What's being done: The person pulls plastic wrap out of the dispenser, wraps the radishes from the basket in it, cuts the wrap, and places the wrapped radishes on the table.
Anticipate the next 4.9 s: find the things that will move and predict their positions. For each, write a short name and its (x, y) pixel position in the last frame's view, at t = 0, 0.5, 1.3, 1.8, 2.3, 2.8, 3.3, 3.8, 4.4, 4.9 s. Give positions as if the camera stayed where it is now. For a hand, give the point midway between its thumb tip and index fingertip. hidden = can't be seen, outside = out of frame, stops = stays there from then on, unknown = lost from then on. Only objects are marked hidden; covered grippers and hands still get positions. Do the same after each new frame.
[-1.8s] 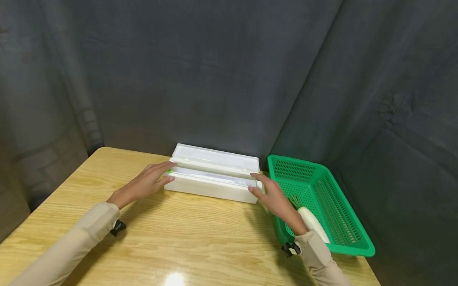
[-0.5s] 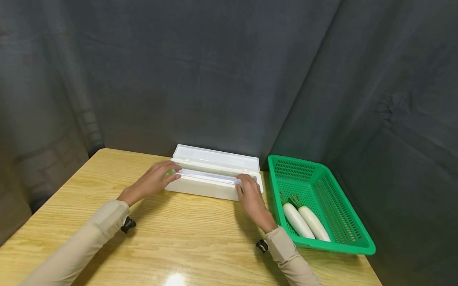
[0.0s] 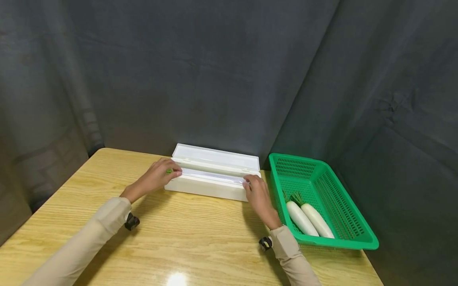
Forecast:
left hand: (182, 175) (180, 176) (181, 170) (181, 170) (181, 169) (182, 169) (182, 168) (181, 165) stops
right hand: (247, 182) (248, 184) (246, 182) (249, 184) (252, 184) (251, 182) (250, 183) (251, 179) stops

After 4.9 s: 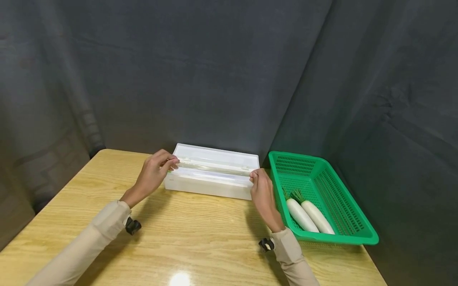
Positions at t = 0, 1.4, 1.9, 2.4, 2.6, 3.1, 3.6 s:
left hand: (178, 164) (177, 160) (178, 161) (175, 160) (175, 159) (177, 172) (177, 187)
right hand: (255, 176) (235, 195) (248, 188) (249, 181) (250, 180) (253, 175) (255, 173)

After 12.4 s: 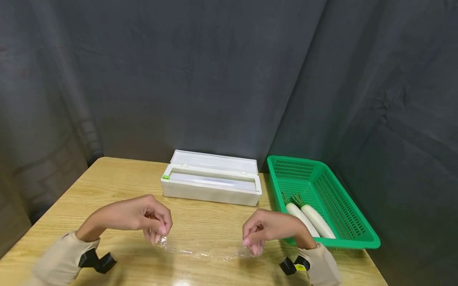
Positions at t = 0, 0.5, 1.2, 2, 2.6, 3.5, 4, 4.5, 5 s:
clear plastic wrap sheet: (208, 225) (207, 230) (208, 229) (206, 233) stops
left hand: (164, 239) (168, 255) (169, 266) (161, 279) (163, 275) (177, 239) (178, 213) (175, 200) (170, 185)
right hand: (250, 250) (246, 259) (242, 266) (244, 280) (244, 279) (241, 238) (243, 223) (254, 212) (266, 206)

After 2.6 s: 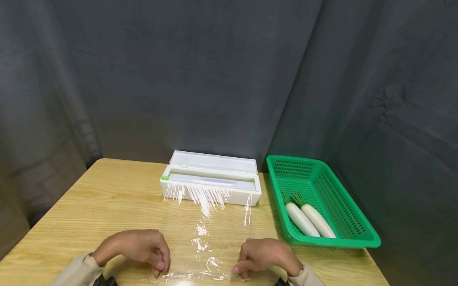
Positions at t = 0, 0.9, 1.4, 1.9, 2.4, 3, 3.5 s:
left hand: (163, 277) (176, 240) (177, 213) (174, 200) (169, 185) (166, 179) (168, 179)
right hand: (244, 279) (240, 238) (243, 224) (253, 212) (266, 206) (279, 200) (290, 194)

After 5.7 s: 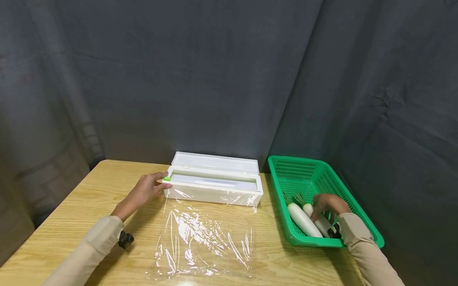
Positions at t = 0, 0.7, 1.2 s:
white radish with green stalks: (319, 220) (315, 202) (306, 188)
right hand: (317, 216) (315, 200) (304, 182)

